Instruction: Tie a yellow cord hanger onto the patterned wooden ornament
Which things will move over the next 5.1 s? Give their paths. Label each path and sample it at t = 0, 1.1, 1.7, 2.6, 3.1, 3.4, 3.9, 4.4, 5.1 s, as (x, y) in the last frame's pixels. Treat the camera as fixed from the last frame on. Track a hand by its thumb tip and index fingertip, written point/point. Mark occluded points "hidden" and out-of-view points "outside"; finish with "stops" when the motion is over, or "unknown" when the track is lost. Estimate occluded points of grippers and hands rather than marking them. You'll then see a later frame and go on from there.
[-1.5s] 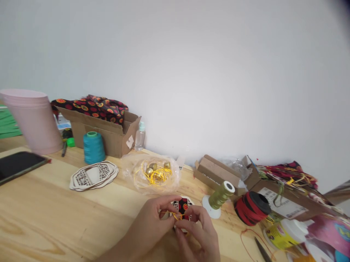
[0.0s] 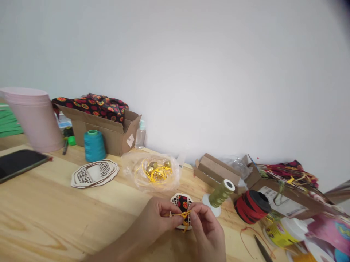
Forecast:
yellow cord hanger: (185, 216) (183, 220) (184, 220) (182, 219) (182, 217) (185, 220) (185, 225) (186, 227) (180, 217)
left hand: (186, 219)/(188, 219) (185, 222)/(186, 227) (186, 220)/(186, 222) (181, 209)/(179, 227) (183, 213)/(186, 216) (186, 219)/(189, 223) (187, 221)/(187, 226) (186, 225)/(189, 228) (182, 214)/(181, 219)
right hand: (193, 212)/(191, 215) (198, 212)/(197, 215) (196, 208)/(190, 200) (189, 215)/(184, 218) (191, 214)/(186, 218) (191, 214)/(186, 216) (192, 210)/(187, 223) (189, 211)/(185, 222) (197, 207)/(193, 219)

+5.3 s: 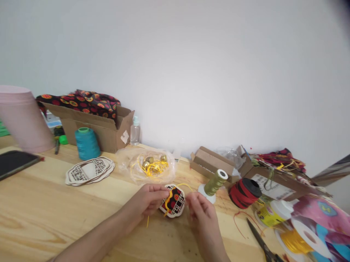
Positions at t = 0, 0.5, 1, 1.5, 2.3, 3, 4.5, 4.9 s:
patterned wooden ornament: (172, 201) (177, 198) (181, 194) (180, 196) (171, 241) (190, 211) (195, 210) (194, 210)
yellow cord hanger: (169, 197) (172, 201) (171, 195) (167, 189) (156, 195) (163, 179) stops
left hand: (171, 193)/(170, 198) (173, 197)/(172, 203) (171, 193)/(172, 198) (164, 186)/(166, 187) (156, 182)/(155, 184) (160, 181)/(162, 178) (162, 179)/(163, 180) (162, 178)/(163, 178)
right hand: (189, 197)/(185, 203) (171, 216)/(168, 204) (185, 202)/(182, 203) (178, 213)/(179, 194) (184, 225)/(181, 218) (198, 192)/(191, 196) (201, 190)/(197, 192) (199, 191)/(196, 193)

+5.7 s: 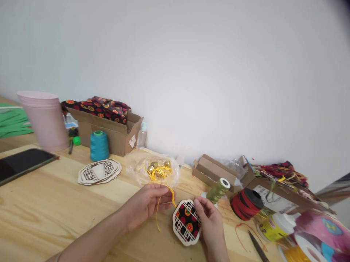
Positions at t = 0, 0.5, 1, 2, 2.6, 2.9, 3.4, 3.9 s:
patterned wooden ornament: (187, 222) (183, 219) (188, 226) (195, 219) (177, 217) (180, 209) (182, 199) (183, 196)
yellow cord hanger: (172, 194) (170, 190) (167, 189) (174, 201) (168, 197) (169, 197) (170, 197) (182, 212)
left hand: (169, 190)/(172, 192) (166, 183)/(169, 183) (166, 184)/(168, 183) (175, 200)/(174, 204) (168, 189)/(157, 196) (168, 193)/(160, 198) (172, 192)/(166, 201) (183, 208)/(179, 216)
right hand: (195, 200)/(194, 200) (190, 205)/(186, 200) (193, 204)/(195, 192) (196, 201)/(195, 196) (173, 237)/(174, 217) (180, 223)/(177, 212) (189, 212)/(183, 209) (185, 208)/(182, 212)

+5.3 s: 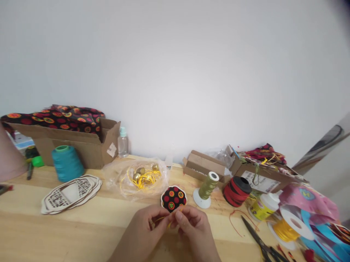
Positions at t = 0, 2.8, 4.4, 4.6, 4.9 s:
right hand: (177, 212)/(172, 218) (172, 216)/(170, 216) (169, 213)/(167, 207) (170, 217)/(168, 212) (173, 220)/(171, 215)

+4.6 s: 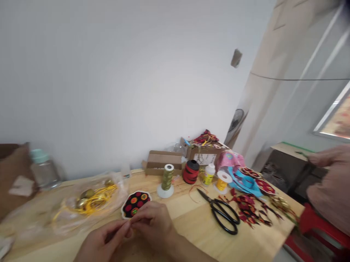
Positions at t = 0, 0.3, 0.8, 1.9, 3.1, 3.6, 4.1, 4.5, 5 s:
right hand: (131, 226)/(128, 222) (135, 226)/(132, 223) (137, 225)/(133, 223) (140, 221)/(134, 225) (138, 221)/(136, 222) (133, 229)/(138, 223) (164, 193)/(162, 223) (133, 226)/(130, 220) (142, 211)/(141, 217)

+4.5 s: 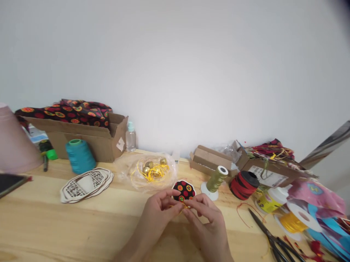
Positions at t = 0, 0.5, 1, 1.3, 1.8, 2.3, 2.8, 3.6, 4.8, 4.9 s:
yellow cord hanger: (185, 207) (185, 204) (188, 206) (190, 212) (189, 211) (189, 212) (190, 213) (189, 217) (187, 212) (187, 213)
left hand: (184, 203)/(180, 194) (183, 201)/(181, 193) (186, 208)/(186, 206) (189, 214)/(192, 217) (189, 212)/(190, 225) (191, 215)/(195, 218) (195, 219)/(197, 218) (190, 216)/(192, 224) (186, 209)/(189, 215) (186, 209)/(189, 213)
right hand: (185, 210)/(183, 203) (194, 200)/(191, 205) (196, 198)/(193, 205) (191, 201)/(192, 205) (195, 198)/(194, 205) (192, 202)/(191, 207) (195, 199)/(194, 206) (201, 196)/(201, 198) (190, 204)/(190, 212) (191, 204)/(191, 212)

